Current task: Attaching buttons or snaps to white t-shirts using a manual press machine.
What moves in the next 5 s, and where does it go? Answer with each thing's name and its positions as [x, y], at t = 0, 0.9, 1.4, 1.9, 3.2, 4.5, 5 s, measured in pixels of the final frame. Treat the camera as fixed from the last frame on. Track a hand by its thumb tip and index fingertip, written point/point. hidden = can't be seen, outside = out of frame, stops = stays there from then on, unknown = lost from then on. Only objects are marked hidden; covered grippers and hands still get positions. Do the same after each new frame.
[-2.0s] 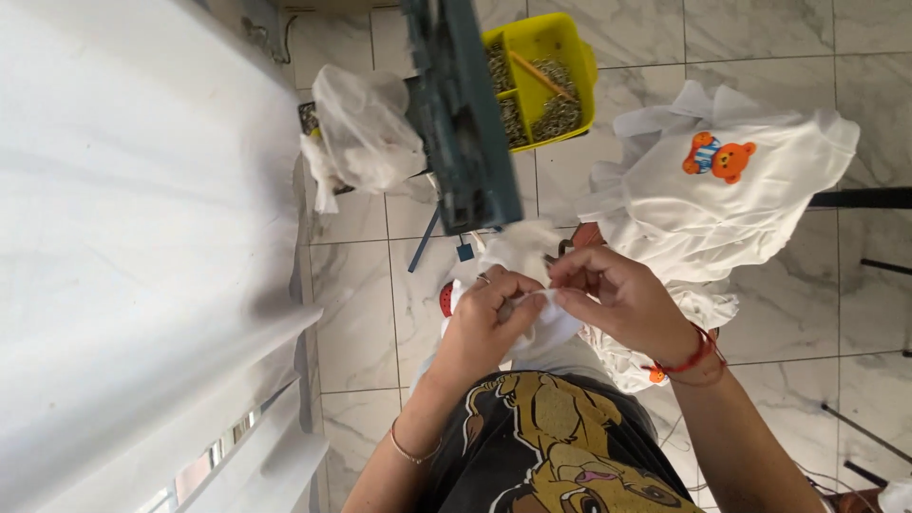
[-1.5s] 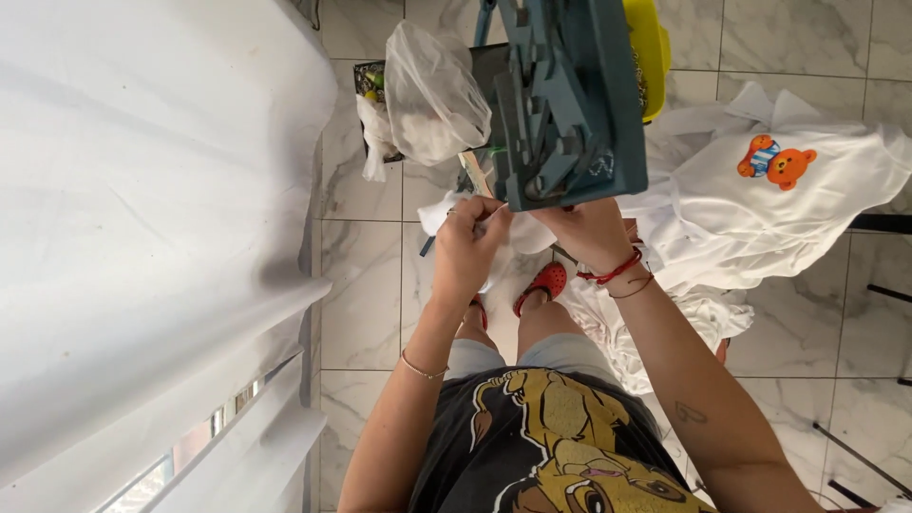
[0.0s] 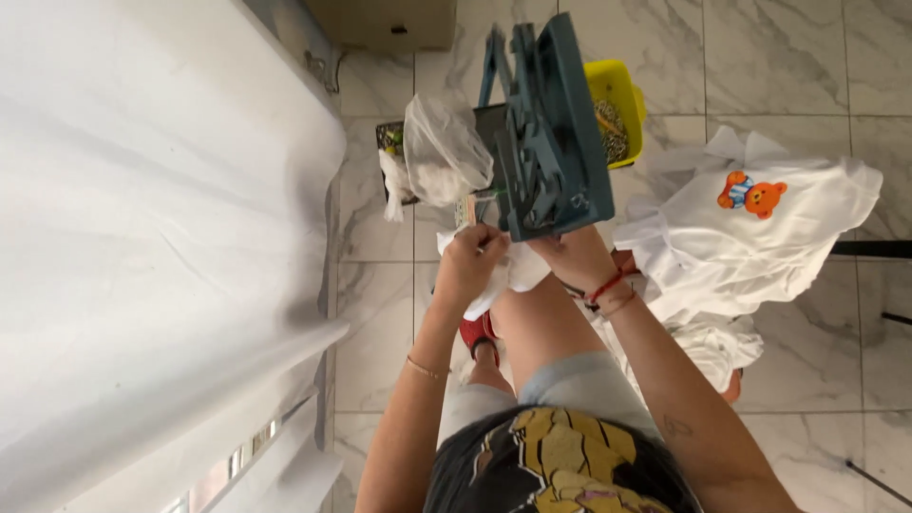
white t-shirt with orange bear print: [506, 268] [575, 298] [568, 274] [566, 260] [542, 275] [544, 283] [553, 292]
left hand: [506, 242]/[503, 242] [551, 309]/[555, 274] [569, 294]/[581, 274] [595, 276]/[569, 276] [562, 310]/[545, 311] [558, 316]/[542, 320] [558, 327]/[540, 331]
right hand: [520, 226]/[523, 221] [589, 295]/[589, 300] [591, 275]/[590, 276] [590, 257]/[585, 271] [533, 192]/[543, 207] [575, 159]/[566, 155] [539, 229]/[542, 227]

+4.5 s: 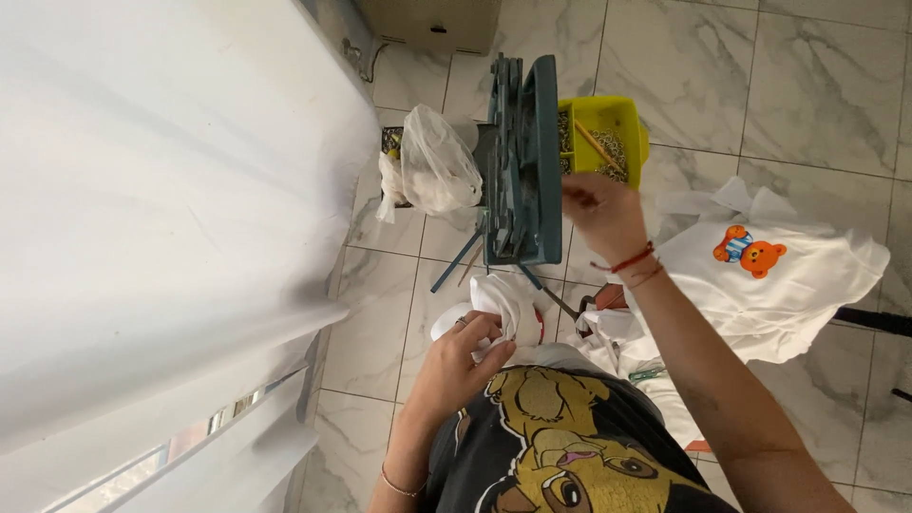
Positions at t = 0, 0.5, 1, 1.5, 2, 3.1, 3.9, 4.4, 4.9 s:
white t-shirt with orange bear print: [503, 311] [509, 321] [515, 348] [666, 368] [795, 291] [764, 282] [765, 294] [740, 302] [755, 285]
left hand: [510, 345]/[494, 346] [507, 356]/[490, 357] [468, 378]/[458, 371] [601, 354]/[624, 324] [735, 242]/[731, 201] [778, 238]/[752, 221] [768, 228]/[745, 215] [674, 324]/[676, 316] [782, 318]/[807, 320]
right hand: [562, 192]/[553, 186] [520, 253]/[524, 251] [554, 319]/[511, 276] [732, 393]/[738, 383] [888, 286]/outside [729, 319]/[767, 309] [776, 337]/[820, 330] [802, 356]/[789, 351] [816, 336]/[809, 324]

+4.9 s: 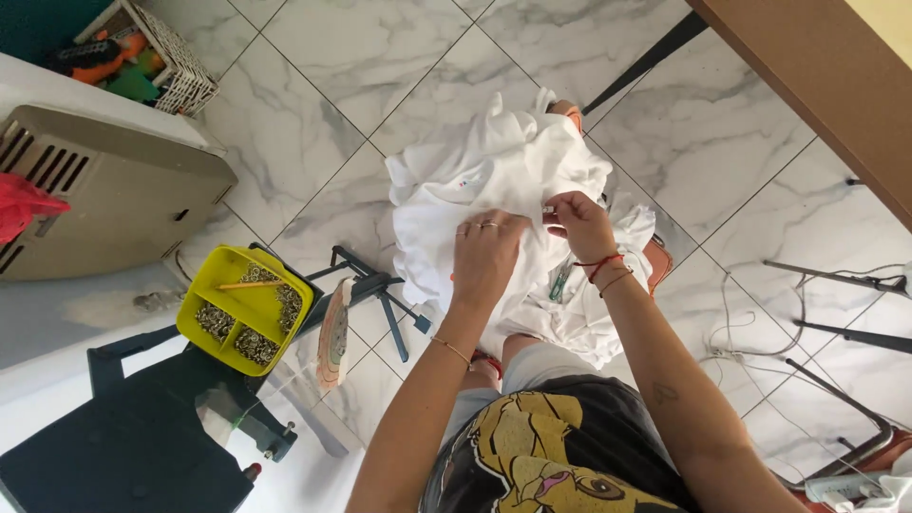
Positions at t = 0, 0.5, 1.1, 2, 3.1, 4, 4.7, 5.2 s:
white t-shirt with orange bear print: [477, 228] [477, 224] [477, 229] [482, 235] [481, 244] [358, 404] [351, 411] [337, 415]
left hand: [513, 235]/[525, 223] [532, 221]/[528, 214] [526, 223]/[526, 213] [540, 214]/[531, 213] [512, 309]/[482, 288] outside outside [241, 495]/[254, 488]
right hand: [561, 205]/[549, 201] [542, 220]/[539, 213] [538, 217]/[536, 213] [550, 223]/[545, 211] [514, 284]/[507, 281] [313, 505]/[324, 493] [282, 497]/[293, 488] outside/[227, 499]

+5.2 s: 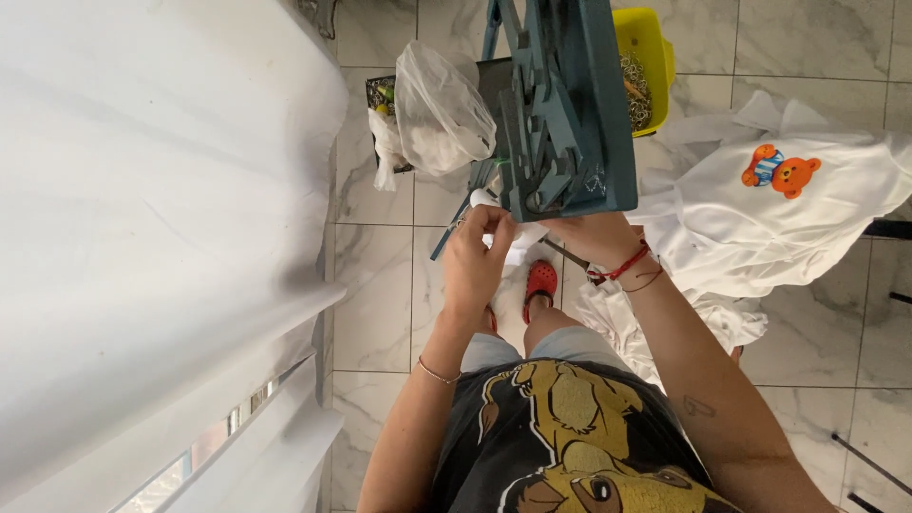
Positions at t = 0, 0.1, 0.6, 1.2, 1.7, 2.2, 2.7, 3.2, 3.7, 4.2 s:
white t-shirt with orange bear print: [520, 239] [520, 239] [521, 244] [510, 222] [522, 225] [623, 296] [831, 171] [745, 176] stops
white t-shirt with orange bear print: [698, 325] [698, 325] [698, 325] [698, 325] [698, 325] [698, 325] [698, 325] [698, 325] [706, 349] [829, 430]
left hand: [508, 217]/[508, 224] [507, 216]/[507, 222] [504, 212]/[504, 222] [507, 214]/[505, 221] [521, 227]/[511, 231] [781, 266]/[777, 268] outside [778, 340]/[786, 335] [720, 375]/[721, 369] [676, 307]/[712, 348]
right hand: [513, 202]/[525, 207] [509, 201]/[523, 208] [505, 193]/[530, 204] [516, 196]/[551, 212] [532, 203]/[569, 225] [668, 266]/[668, 250] outside [675, 354]/[668, 351] [650, 343]/[649, 341] [884, 499]/[910, 501]

